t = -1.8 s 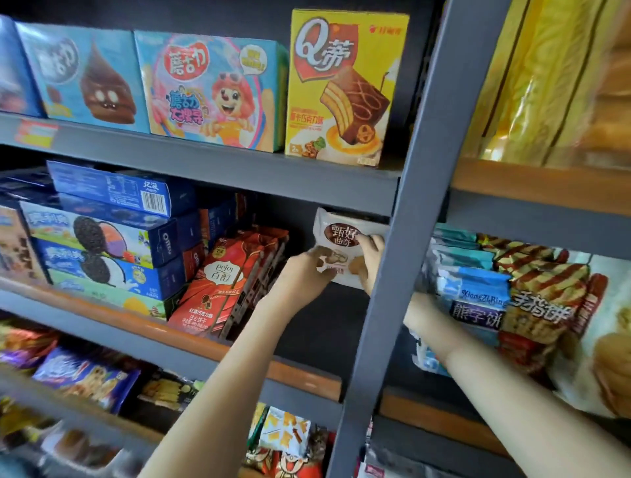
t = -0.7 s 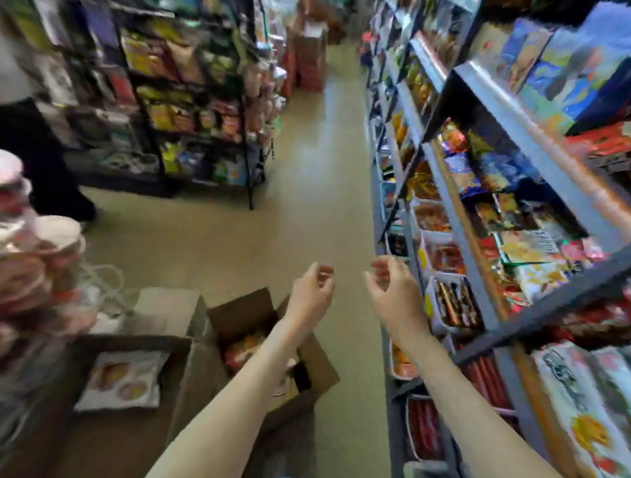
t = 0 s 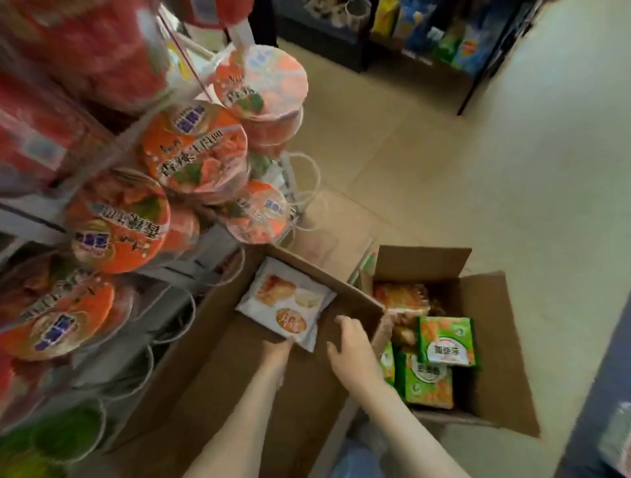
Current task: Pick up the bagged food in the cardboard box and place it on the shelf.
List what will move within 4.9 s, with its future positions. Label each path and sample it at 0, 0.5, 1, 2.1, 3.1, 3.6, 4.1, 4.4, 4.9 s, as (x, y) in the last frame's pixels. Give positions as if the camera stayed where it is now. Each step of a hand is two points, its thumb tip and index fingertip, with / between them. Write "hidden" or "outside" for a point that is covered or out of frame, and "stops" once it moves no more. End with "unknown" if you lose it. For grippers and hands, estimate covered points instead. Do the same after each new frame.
white cookie bag with orange label: (286, 302) (283, 302) (331, 339) hidden hidden hidden hidden hidden hidden
left hand: (296, 333)/(273, 340) (299, 310)/(304, 322) (342, 359)/(314, 365) unknown
right hand: (329, 336)/(335, 312) (329, 337)/(328, 321) (443, 388)/(440, 354) unknown

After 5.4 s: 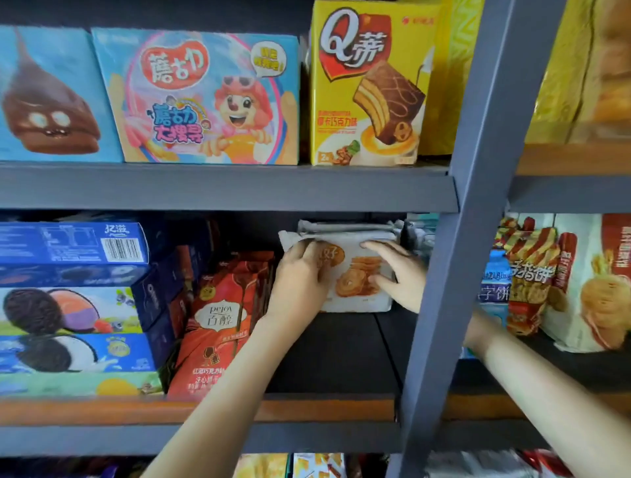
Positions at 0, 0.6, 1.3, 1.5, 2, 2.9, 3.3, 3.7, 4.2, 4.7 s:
white cookie bag with orange label: (343, 270) (385, 276) stops
left hand: (321, 268)/(323, 245) (369, 428)/(365, 406) outside outside unknown
right hand: (372, 276)/(361, 248) (439, 358)/(431, 366) outside outside outside outside outside outside outside outside

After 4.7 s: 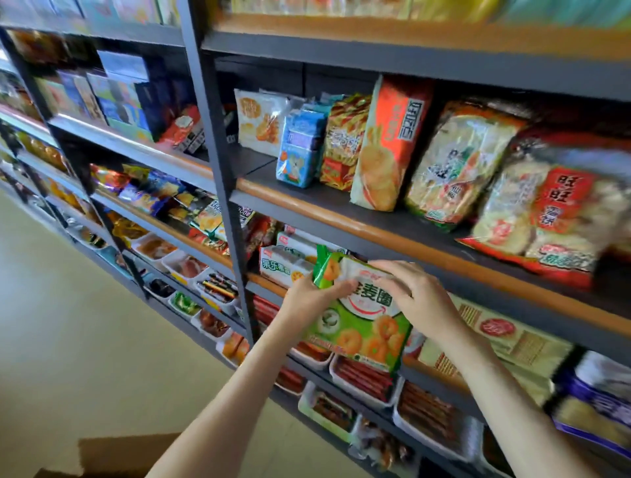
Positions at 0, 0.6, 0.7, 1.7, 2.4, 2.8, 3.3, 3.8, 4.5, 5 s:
green ring biscuit bag: (363, 310) (474, 274) (512, 282) outside outside outside outside outside outside outside
left hand: (358, 282)/(348, 283) (448, 239)/(440, 239) (474, 249)/(474, 247) outside outside outside outside outside outside outside
right hand: (376, 276)/(365, 259) (512, 258)/(515, 240) (565, 268)/(566, 252) outside outside outside outside outside outside outside

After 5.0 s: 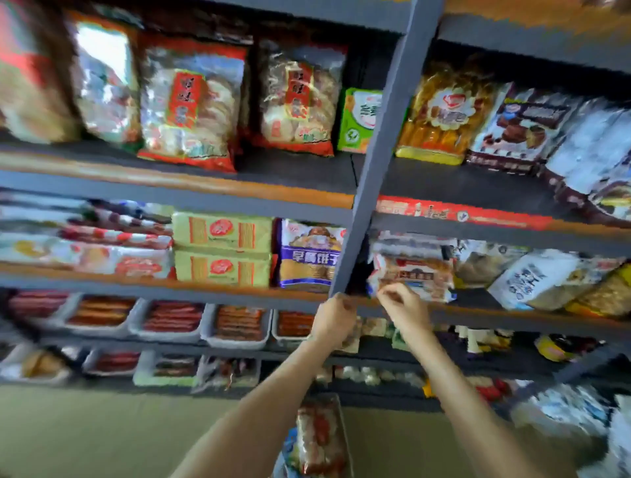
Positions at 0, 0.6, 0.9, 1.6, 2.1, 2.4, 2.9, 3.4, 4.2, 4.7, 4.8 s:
left hand: (351, 304)/(352, 305) outside outside outside outside outside outside outside outside outside outside
right hand: (380, 292)/(377, 295) outside/(87, 475) outside outside outside outside outside outside outside outside outside

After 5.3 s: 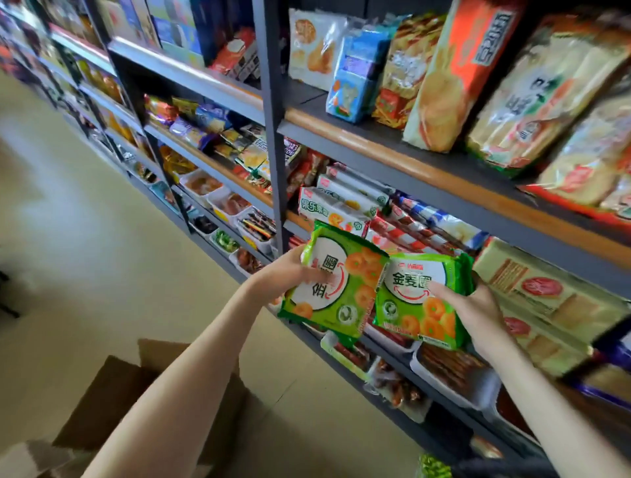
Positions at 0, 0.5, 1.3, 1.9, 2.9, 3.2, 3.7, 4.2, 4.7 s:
green ring biscuit bag: (422, 299) (624, 404) hidden hidden outside outside outside stops
green ring biscuit bag: (335, 281) (492, 320) outside hidden outside outside outside outside outside
left hand: (334, 279)/(335, 261) (498, 320)/(486, 257) outside unknown
right hand: (426, 283)/(434, 277) outside unknown

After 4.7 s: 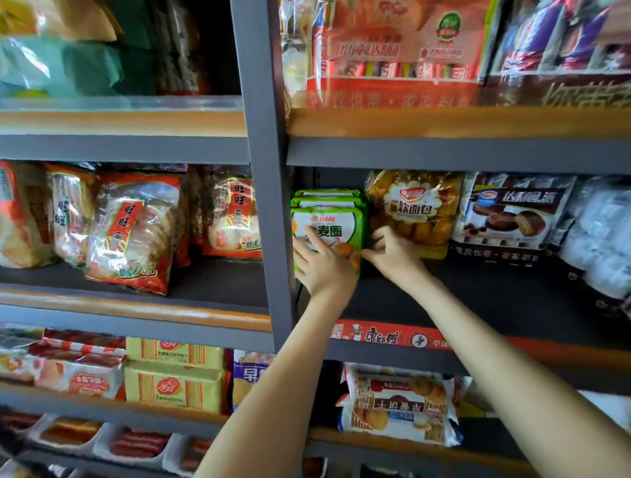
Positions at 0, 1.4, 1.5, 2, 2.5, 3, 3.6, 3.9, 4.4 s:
left hand: (344, 254)/(303, 228) outside outside outside outside outside outside outside outside
right hand: (360, 251)/(373, 238) outside outside outside outside outside outside outside outside

